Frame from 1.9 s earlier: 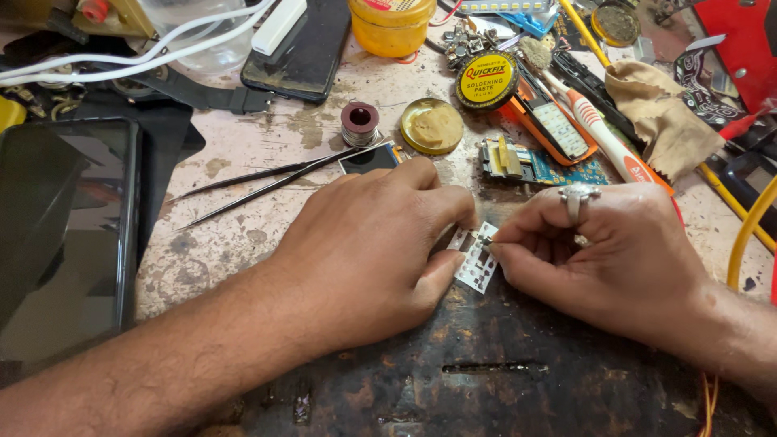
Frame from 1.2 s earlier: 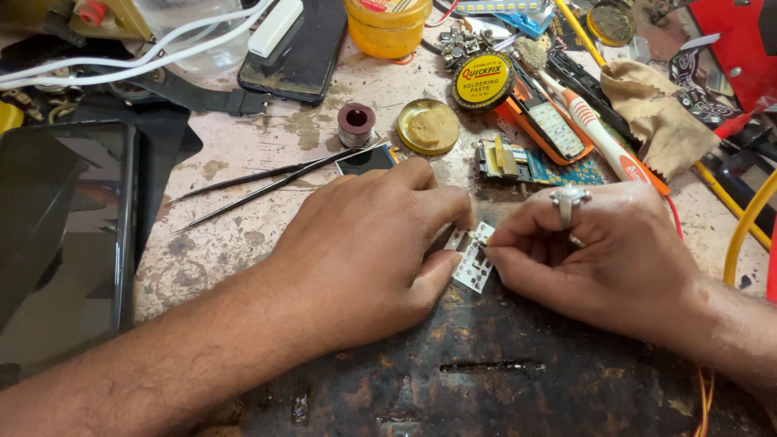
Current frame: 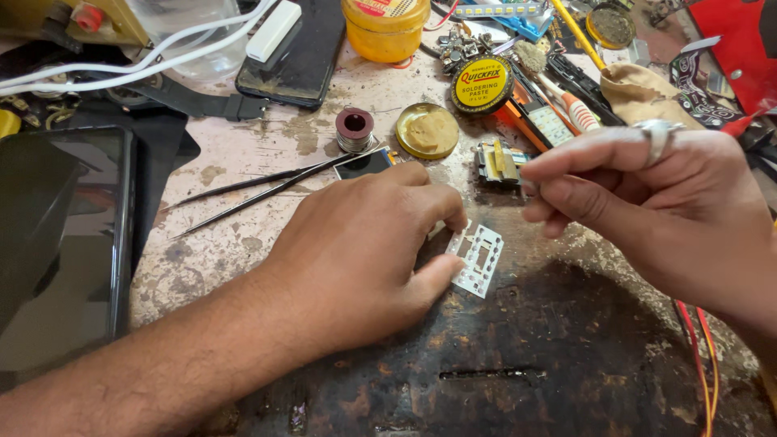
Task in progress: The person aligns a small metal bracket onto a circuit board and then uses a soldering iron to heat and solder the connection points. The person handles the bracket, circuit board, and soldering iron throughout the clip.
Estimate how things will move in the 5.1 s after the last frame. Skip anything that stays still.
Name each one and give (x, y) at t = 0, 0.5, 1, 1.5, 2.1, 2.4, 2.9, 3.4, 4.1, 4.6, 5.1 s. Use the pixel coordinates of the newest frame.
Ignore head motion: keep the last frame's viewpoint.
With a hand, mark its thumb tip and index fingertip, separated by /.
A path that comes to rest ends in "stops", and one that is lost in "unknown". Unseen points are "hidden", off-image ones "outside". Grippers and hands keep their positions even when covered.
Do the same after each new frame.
half razor blade: (529, 189) (537, 217) (508, 237) (484, 254) (481, 256) (482, 254) (480, 253) (478, 255) (480, 252) (484, 255) (480, 259)
left hand: (456, 266)/(449, 231) (449, 247)/(451, 230) (450, 257)/(439, 235) (455, 268)/(460, 242) stops
right hand: (556, 184)/(533, 169) (579, 219)/(530, 197) (530, 237)/(521, 205) (498, 264)/(493, 252) (503, 272)/(501, 259) stops

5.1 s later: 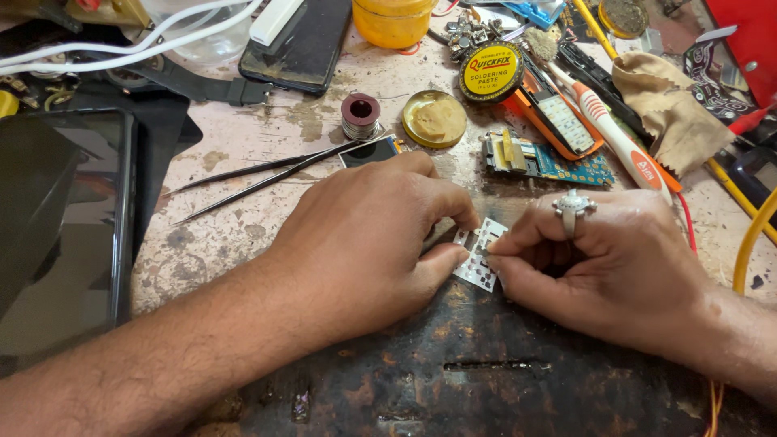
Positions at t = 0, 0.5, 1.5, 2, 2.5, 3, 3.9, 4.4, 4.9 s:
half razor blade: (484, 251) (484, 248) (486, 246) (496, 236) (493, 236) (491, 241) stops
right hand: (503, 266)/(507, 253) (500, 260)/(503, 250) (497, 260)/(502, 247) (514, 249)/(515, 243) (511, 252)/(512, 245) (507, 255)/(508, 244) (508, 252)/(508, 243) stops

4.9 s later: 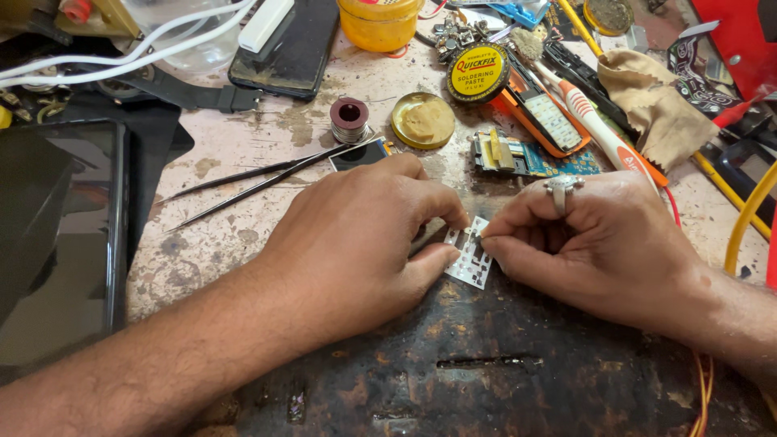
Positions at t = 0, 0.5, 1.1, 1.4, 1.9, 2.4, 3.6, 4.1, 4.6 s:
right hand: (498, 246)/(499, 236) (493, 249)/(499, 236) (496, 250)/(500, 239) (494, 249)/(496, 237) (497, 249)/(497, 242) (531, 220)/(530, 215) (526, 224)/(529, 206) (523, 228)/(524, 209) (519, 230)/(521, 211)

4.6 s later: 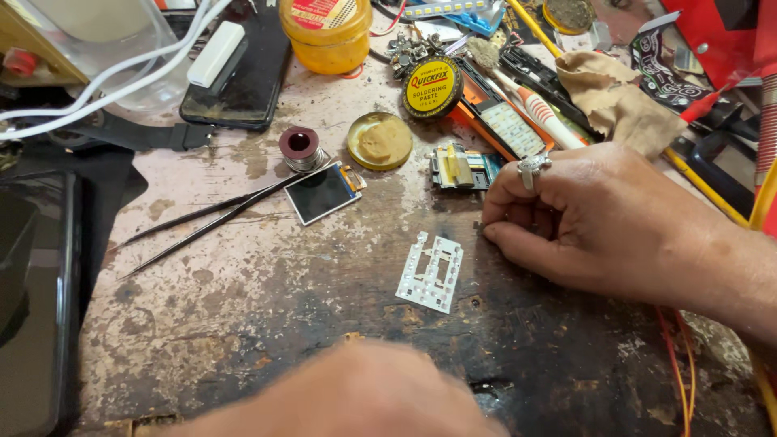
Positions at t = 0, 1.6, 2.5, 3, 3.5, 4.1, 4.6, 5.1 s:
white perforated keypad sheet (bracket): (430, 273) (430, 273) (465, 232) (507, 130) (494, 129) (447, 223) (482, 205) (463, 223)
blue phone circuit board: (467, 170) (467, 170) (467, 170) (467, 170) (491, 181) (411, 235) (428, 233) (424, 233)
left hand: outside outside (448, 256)/(440, 231) (488, 143)/(466, 127) (471, 222)/(448, 136) (430, 284)/(400, 191) (420, 277)/(403, 210) (422, 275)/(414, 178)
right hand: (492, 239)/(494, 218) (499, 240)/(520, 223) (474, 263)/(461, 222) (536, 122)/(539, 99) (537, 120)/(524, 92) (488, 240)/(483, 223) (510, 186)/(491, 140) (510, 200)/(499, 182)

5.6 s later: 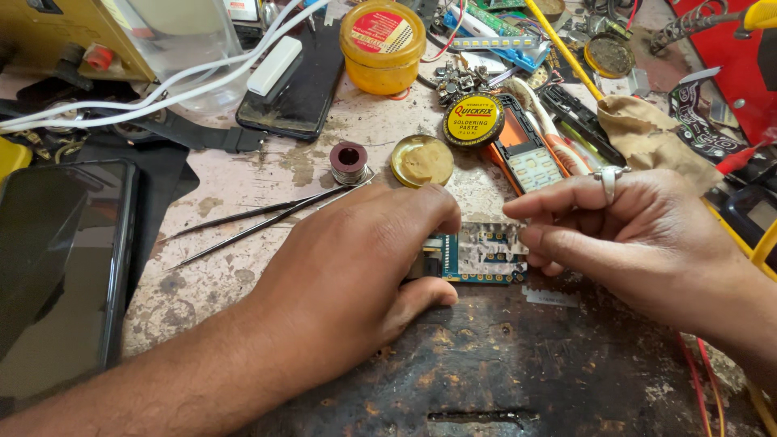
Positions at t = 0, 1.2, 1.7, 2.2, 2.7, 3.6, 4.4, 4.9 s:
blue phone circuit board: (459, 257) (457, 258) (458, 264) (457, 265) (458, 266) (456, 266) (456, 240) (455, 240)
left hand: (446, 300)/(438, 229) (448, 297)/(452, 244) (442, 298)/(460, 253) (444, 297)/(460, 255) (441, 299)/(457, 256) (443, 298)/(460, 260) (445, 299)/(458, 262) (440, 298)/(454, 258)
right hand: (542, 236)/(519, 213) (547, 239)/(533, 217) (552, 243)/(535, 223) (545, 244)/(530, 226) (549, 247)/(533, 229) (544, 249)/(530, 231) (537, 251)/(528, 234) (537, 255)/(528, 236)

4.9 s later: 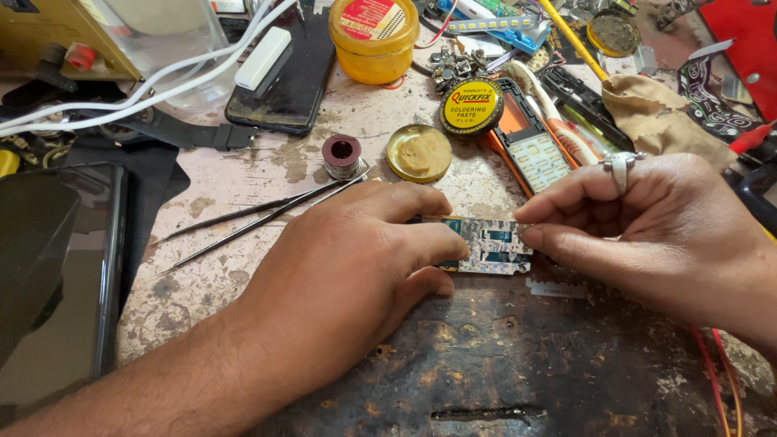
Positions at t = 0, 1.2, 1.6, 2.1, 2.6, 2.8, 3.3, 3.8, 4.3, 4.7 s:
right hand: (543, 244)/(532, 225) (541, 239)/(534, 217) (540, 237)/(534, 213) (545, 234)/(517, 198) (540, 234)/(513, 203) (541, 232)/(515, 201) (538, 233)/(517, 204) (538, 232)/(513, 205) stops

